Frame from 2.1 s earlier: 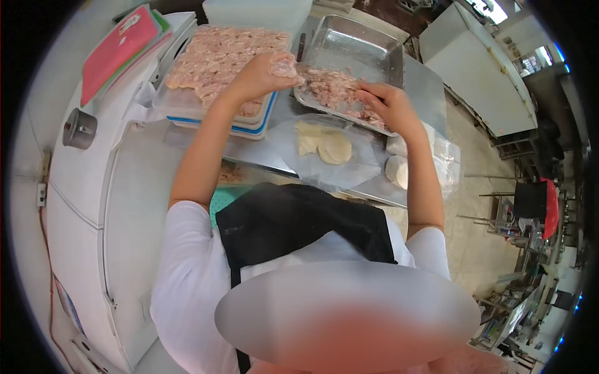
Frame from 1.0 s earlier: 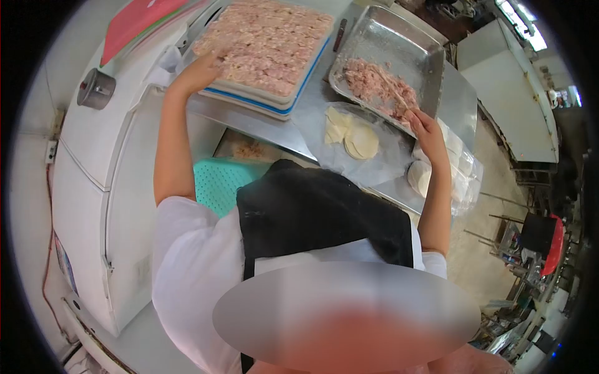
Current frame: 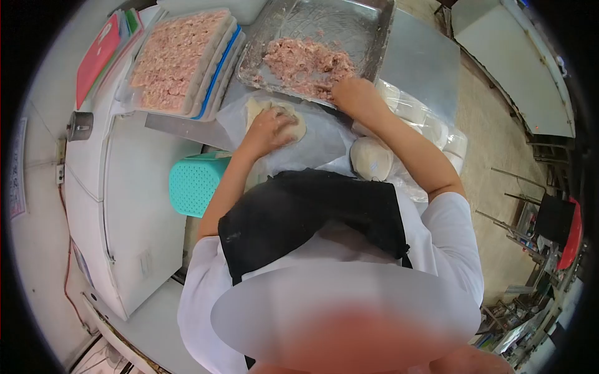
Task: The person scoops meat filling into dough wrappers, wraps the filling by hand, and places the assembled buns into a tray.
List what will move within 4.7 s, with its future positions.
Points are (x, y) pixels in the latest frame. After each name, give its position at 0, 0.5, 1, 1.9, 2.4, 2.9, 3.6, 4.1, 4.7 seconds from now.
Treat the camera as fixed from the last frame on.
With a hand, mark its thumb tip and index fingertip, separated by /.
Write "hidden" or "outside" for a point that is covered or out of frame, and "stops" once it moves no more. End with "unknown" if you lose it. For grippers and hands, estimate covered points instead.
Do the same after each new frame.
wooden filling spatula: (323, 88) (322, 78) (280, 80) (286, 64) (266, 56) (273, 78) (290, 49) (333, 71) (304, 67)
dough wrapper with filling: (289, 123) (272, 111) (263, 102) (257, 48) (244, 59) (188, 62) (264, 55) (284, 65) (263, 71)
left hand: (292, 137)/(293, 124) (264, 112)/(268, 110) (252, 101)/(258, 94) (217, 36)/(252, 29) (208, 48)/(245, 35) (193, 70)/(173, 47) (274, 64)/(271, 58) (296, 83)/(299, 50) (274, 89)/(275, 68)
right hand: (340, 96)/(345, 95) (336, 82)/(349, 85) (286, 74)/(300, 75) (292, 75)/(295, 69) (297, 73)/(294, 60) (289, 80)/(300, 81) (315, 67)/(313, 57) (359, 83)/(355, 75) (334, 77)/(334, 67)

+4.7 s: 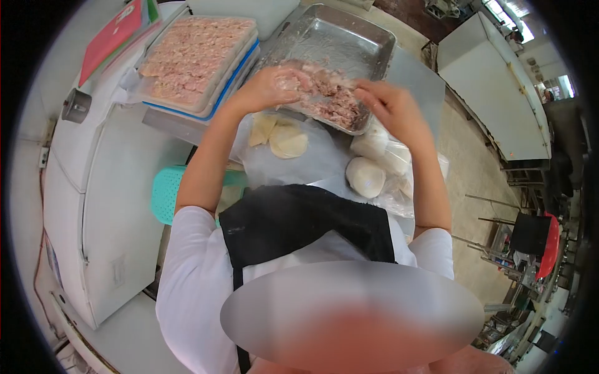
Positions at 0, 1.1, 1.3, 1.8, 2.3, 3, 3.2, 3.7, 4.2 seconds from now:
wooden filling spatula: (335, 83) (286, 75) (326, 94) (335, 104) (340, 92) (311, 108) (322, 94) (327, 68) (318, 82)
dough wrapper with filling: (288, 82) (153, 70) hidden hidden hidden hidden hidden hidden hidden
dough wrapper with filling: (288, 141) (288, 141) (288, 141) (292, 141) (288, 130) (293, 141) (294, 140) (288, 79) (281, 70)
left hand: (301, 99)/(302, 81) (158, 78)/(157, 67) (151, 80)/(152, 65) (290, 142)/(299, 131) (280, 124)/(283, 123) (302, 137)/(302, 132) (304, 132)/(306, 129) (272, 62)/(285, 60) (246, 55)/(279, 52)
right hand: (361, 95)/(358, 87) (303, 96)/(306, 95) (344, 95)/(355, 100) (354, 105)/(358, 108) (350, 95)/(352, 96) (324, 107)/(329, 113) (328, 98)/(339, 101) (335, 81)/(329, 88) (338, 97)/(342, 97)

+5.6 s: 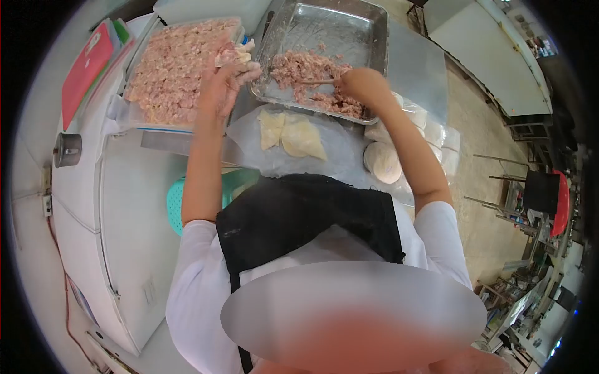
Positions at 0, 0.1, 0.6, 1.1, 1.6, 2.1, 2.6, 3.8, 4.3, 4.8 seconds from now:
wooden filling spatula: (320, 81) (305, 99) (328, 85) (338, 72) (341, 86) (237, 84) (265, 90) (353, 67) (344, 66) (321, 99)
dough wrapper with filling: (232, 56) (237, 63) (295, 79) (288, 74) (294, 84) (193, 109) (123, 115) hidden hidden hidden
dough wrapper with filling: (302, 139) (302, 139) (302, 139) (302, 139) (302, 139) (302, 139) (302, 139) (302, 139) (303, 135) (263, 115)
left hand: (240, 63)/(233, 39) (248, 71)/(224, 32) (306, 97)/(307, 77) (308, 84)/(296, 74) (310, 104)/(309, 71) (216, 124)/(209, 96) (127, 122)/(121, 105) (165, 90)/(162, 69) (318, 153)/(322, 138) (251, 108)/(262, 101)
right hand: (337, 87)/(348, 89) (327, 97)/(337, 100) (362, 93)/(357, 86) (361, 85)/(356, 75) (369, 98)/(360, 87) (268, 101)/(267, 85) (270, 106)/(276, 97) (372, 68)/(376, 69) (367, 70)/(369, 71) (341, 102)/(347, 102)

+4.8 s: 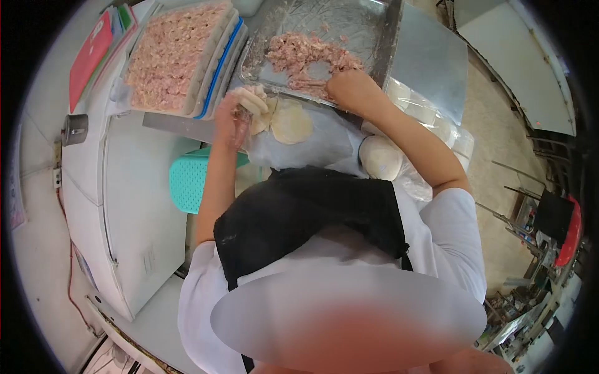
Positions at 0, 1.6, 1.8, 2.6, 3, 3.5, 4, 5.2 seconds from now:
wooden filling spatula: (314, 85) (290, 41) (302, 65) (333, 48) (332, 73) (347, 60) (286, 73) (281, 75)
dough wrapper with filling: (251, 100) (265, 54) (271, 48) (286, 48) (293, 66) (277, 56) (247, 64) (143, 73)
left hand: (232, 94)/(246, 86) (234, 37)/(253, 28) (228, 41)/(252, 39) (302, 52)/(288, 18) (303, 81)/(309, 58) (285, 68)/(281, 41) (256, 84)/(251, 62) (139, 85)/(134, 65)
right hand: (336, 89)/(343, 89) (301, 60)/(297, 65) (318, 80)/(322, 76) (368, 69)/(357, 72) (353, 84)/(344, 77) (378, 68)/(376, 61) (318, 85)/(319, 68) (289, 103)/(294, 96)

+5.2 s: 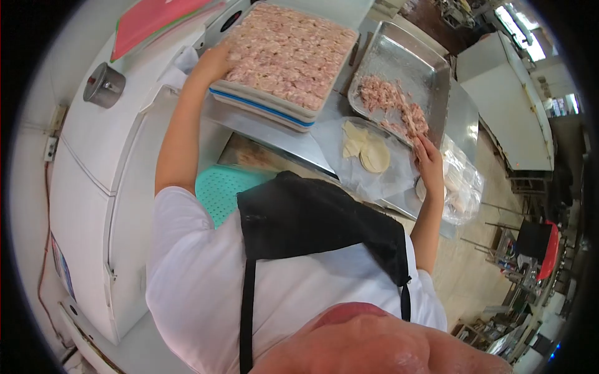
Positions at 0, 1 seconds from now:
wooden filling spatula: (410, 117) (426, 138)
left hand: (232, 64)/(231, 39) (387, 166)/(388, 157)
right hand: (416, 140)/(412, 135) (438, 146)/(437, 147)

